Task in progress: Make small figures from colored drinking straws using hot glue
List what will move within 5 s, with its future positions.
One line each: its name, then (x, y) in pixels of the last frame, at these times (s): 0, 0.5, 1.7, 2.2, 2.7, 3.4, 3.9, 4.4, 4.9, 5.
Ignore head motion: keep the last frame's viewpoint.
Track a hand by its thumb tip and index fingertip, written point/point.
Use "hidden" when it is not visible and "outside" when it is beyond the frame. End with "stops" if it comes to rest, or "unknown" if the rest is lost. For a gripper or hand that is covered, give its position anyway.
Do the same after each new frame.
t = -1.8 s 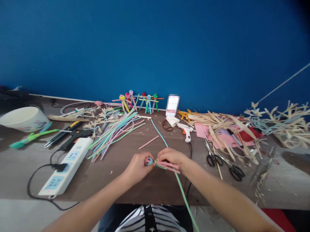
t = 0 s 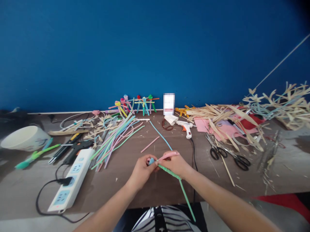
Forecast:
pink, blue and green pipe-cleaner figure: (158, 162) (159, 163) (156, 161) (156, 163) (160, 168) (159, 168) (159, 167) (156, 160) (157, 159) (159, 162)
left hand: (160, 161)/(158, 162) (160, 164)/(159, 163) (158, 164)/(158, 164) (155, 166)/(156, 164) (157, 168)/(159, 160) (159, 169)/(157, 167) (159, 168)/(156, 166) (156, 159)/(151, 158) (157, 162)/(156, 160) (157, 163)/(157, 161)
right hand: (159, 162)/(161, 165) (158, 163)/(158, 165) (165, 169)/(160, 166) (161, 163)/(160, 163) (161, 167)/(163, 170) (161, 167)/(164, 167) (161, 166)/(164, 168) (158, 162)/(157, 161) (165, 163)/(162, 164) (166, 160)/(164, 162)

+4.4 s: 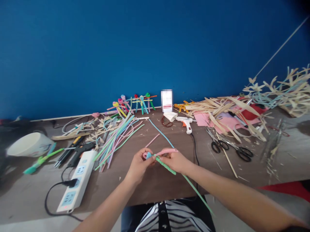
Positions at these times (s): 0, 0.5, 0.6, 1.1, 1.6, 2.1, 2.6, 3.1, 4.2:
pink, blue and green pipe-cleaner figure: (156, 157) (157, 157) (160, 159) (162, 159) (160, 155) (161, 157) (161, 154) (164, 156) (161, 148)
left hand: (156, 156)/(152, 155) (157, 159)/(156, 157) (158, 160)/(158, 158) (160, 160)/(159, 159) (157, 156)/(157, 155) (161, 157)/(158, 155) (161, 153)/(159, 153) (165, 155)/(161, 153) (162, 147)/(157, 147)
right hand: (159, 159)/(157, 158) (165, 159)/(162, 161) (166, 157)/(164, 158) (164, 157)/(167, 157) (166, 161)/(163, 162) (164, 155)/(165, 161) (167, 163)/(165, 163) (176, 151)/(169, 148) (179, 151)/(177, 142)

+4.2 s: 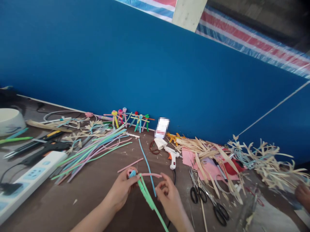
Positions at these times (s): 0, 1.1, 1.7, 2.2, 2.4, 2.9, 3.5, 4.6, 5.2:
pink, blue and green pipe-cleaner figure: (140, 177) (138, 172) (141, 178) (141, 185) (144, 186) (142, 177) (140, 177) stops
left hand: (142, 176)/(137, 175) (139, 169)/(135, 169) (143, 176)/(140, 174) (144, 185)/(142, 181) (147, 187)/(143, 183) (144, 175)/(138, 174) (142, 176)/(137, 174) (142, 175)/(137, 173) (141, 176)/(135, 175)
right hand: (157, 188)/(159, 175) (147, 193)/(147, 184) (149, 185)/(145, 182) (149, 184)/(147, 187) (149, 181)/(149, 181) (147, 179)/(144, 179) (172, 170)/(172, 163) (150, 185)/(146, 178) (142, 188)/(139, 178)

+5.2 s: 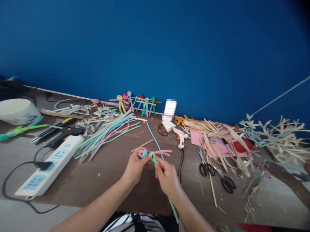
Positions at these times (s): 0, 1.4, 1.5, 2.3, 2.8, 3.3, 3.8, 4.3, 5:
pink, blue and green pipe-cleaner figure: (151, 155) (153, 159) (153, 159) (154, 163) (155, 171) (154, 160) (154, 162) (152, 160) (153, 166)
left hand: (153, 154)/(147, 154) (155, 157)/(154, 155) (155, 157)/(156, 155) (158, 161)/(157, 162) (158, 173)/(158, 171) (157, 158)/(156, 158) (157, 163)/(155, 164) (155, 159)/(152, 159) (157, 168)/(154, 165)
right hand: (155, 164)/(151, 156) (160, 164)/(155, 162) (160, 164)/(155, 162) (161, 166)/(157, 168) (161, 167)/(161, 171) (155, 166)/(155, 172) (164, 166)/(160, 166) (155, 166)/(156, 174) (159, 163)/(160, 167)

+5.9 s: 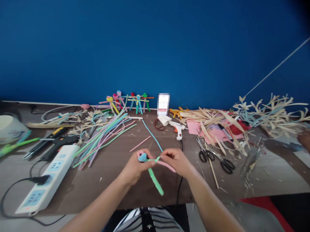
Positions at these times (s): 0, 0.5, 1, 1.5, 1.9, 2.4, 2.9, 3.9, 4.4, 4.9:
pink, blue and green pipe-cleaner figure: (152, 162) (149, 156) (149, 158) (147, 155) (148, 156) (149, 158) (146, 155) (146, 158) stops
left hand: (156, 162)/(152, 161) (152, 155)/(150, 155) (153, 157)/(148, 157) (150, 153)/(148, 154) (151, 154)/(147, 154) (153, 159)/(149, 159) (148, 151)/(143, 151) (151, 156)/(145, 158) (148, 156)/(147, 154) (146, 157)/(145, 150)
right hand: (160, 156)/(160, 162) (155, 166)/(154, 171) (156, 158)/(156, 163) (156, 166)/(152, 170) (156, 158)/(155, 164) (161, 155)/(158, 158) (155, 160)/(149, 161) (155, 158)/(150, 157) (158, 158)/(155, 161) (157, 159)/(155, 164)

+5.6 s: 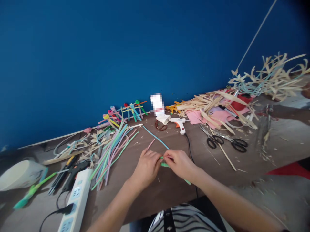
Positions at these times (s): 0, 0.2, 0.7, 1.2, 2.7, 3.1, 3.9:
pink, blue and green pipe-cleaner figure: (162, 160) (161, 159) (161, 157) (162, 173) (162, 166) (160, 164) (160, 163)
left hand: (161, 160)/(163, 163) (160, 158)/(162, 159) (158, 156)/(159, 157) (161, 168)/(161, 169) (158, 164)/(161, 163) (159, 164)/(161, 162) (157, 161)/(159, 158)
right hand: (165, 158)/(165, 162) (163, 158)/(162, 158) (163, 162)/(160, 161) (165, 161)/(164, 162) (166, 169)/(165, 171) (164, 161)/(165, 167) (165, 164)/(166, 171)

